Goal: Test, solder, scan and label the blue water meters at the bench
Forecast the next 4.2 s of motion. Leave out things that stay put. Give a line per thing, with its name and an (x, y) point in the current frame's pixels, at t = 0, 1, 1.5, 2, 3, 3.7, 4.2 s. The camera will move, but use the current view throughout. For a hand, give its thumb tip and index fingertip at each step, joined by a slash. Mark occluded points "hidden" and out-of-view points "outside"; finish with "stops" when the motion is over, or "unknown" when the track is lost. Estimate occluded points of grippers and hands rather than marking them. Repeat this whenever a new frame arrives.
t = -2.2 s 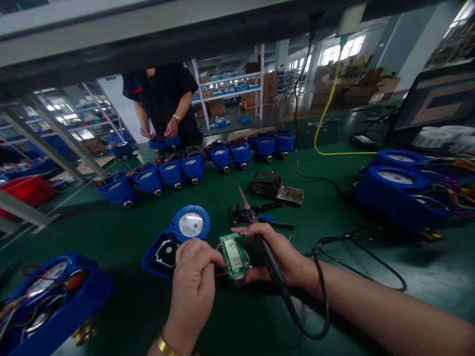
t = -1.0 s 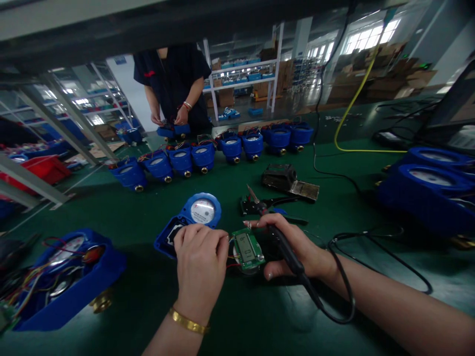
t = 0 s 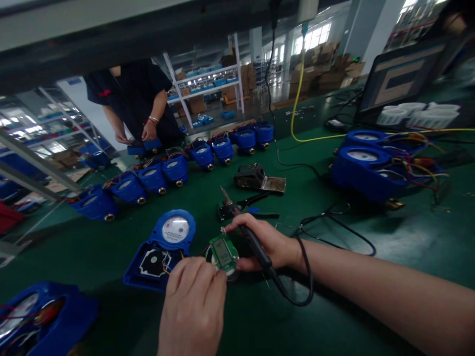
black soldering iron: (252, 242) (250, 241) (251, 243) (251, 241) (247, 193) (239, 203) (238, 206)
left hand: (219, 278)/(228, 279) (218, 276)/(223, 280) (219, 276)/(224, 279) (195, 256)/(194, 264) (197, 253)/(203, 262) stops
right hand: (240, 269)/(230, 231) (240, 272)/(231, 233) (240, 271)/(231, 232) (240, 270)/(231, 234) (237, 185)/(242, 192) (228, 201)/(236, 203) (226, 204)/(235, 206)

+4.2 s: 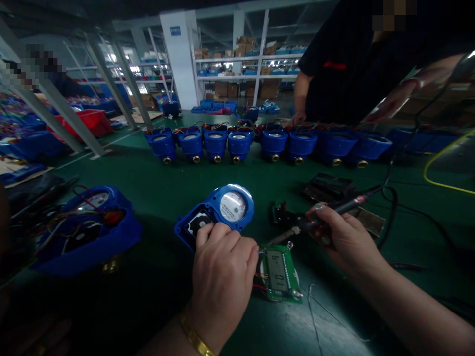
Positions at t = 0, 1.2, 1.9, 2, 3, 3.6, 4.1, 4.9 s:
black soldering iron: (324, 218) (328, 217) (350, 234) (348, 250) (322, 263) stops
left hand: (253, 244)/(254, 260) (256, 244)/(255, 260) (244, 245)/(255, 248) (244, 247)/(254, 256) (249, 260)/(254, 272) (247, 261)/(257, 273) (248, 261)/(259, 274) (251, 259)/(260, 274)
right hand: (308, 207)/(311, 214) (315, 204)/(317, 212) (320, 227)/(309, 211) (320, 268)/(303, 215) (292, 301)/(290, 229) (291, 295)/(288, 232) stops

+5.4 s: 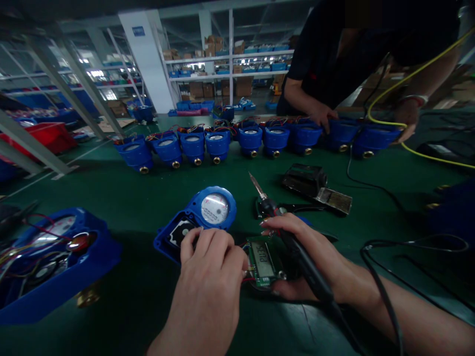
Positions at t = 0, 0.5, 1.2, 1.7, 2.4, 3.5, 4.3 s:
black soldering iron: (297, 252) (299, 254) (298, 246) (300, 249) (297, 247) (307, 233) (302, 237)
left hand: (233, 260)/(245, 270) (234, 261)/(237, 274) (229, 253)/(235, 261) stops
right hand: (276, 284)/(266, 224) (276, 289)/(267, 226) (278, 288)/(276, 228) (278, 287)/(275, 231) (278, 290)/(274, 233) (291, 263)/(283, 205) (286, 263)/(278, 210)

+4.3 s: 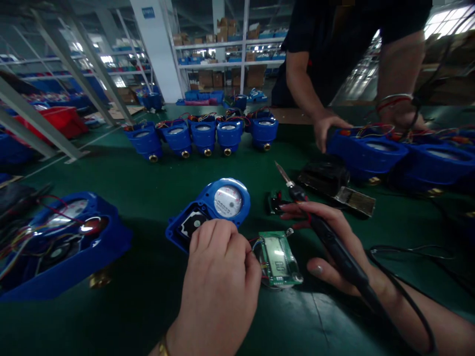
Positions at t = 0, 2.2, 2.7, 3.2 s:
blue water meter: (208, 215) (201, 216) (199, 215) (174, 293)
green circuit board with LCD: (278, 258) (280, 274) (267, 249) outside
left hand: (244, 248)/(249, 258) (225, 238)/(228, 239) (186, 202)/(186, 200) (130, 326)/(151, 305)
right hand: (308, 264)/(300, 207) outside outside outside

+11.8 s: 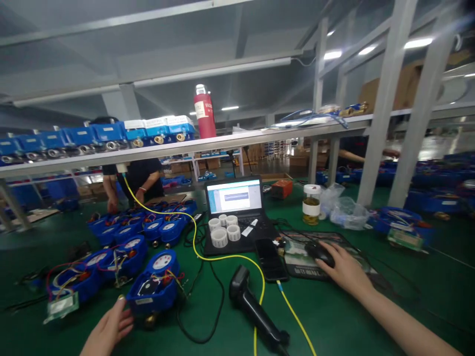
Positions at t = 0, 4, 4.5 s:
black computer mouse: (319, 253) (316, 254) (306, 254)
right hand: (319, 257)/(319, 243) (312, 258)/(309, 246) (299, 259)/(299, 245)

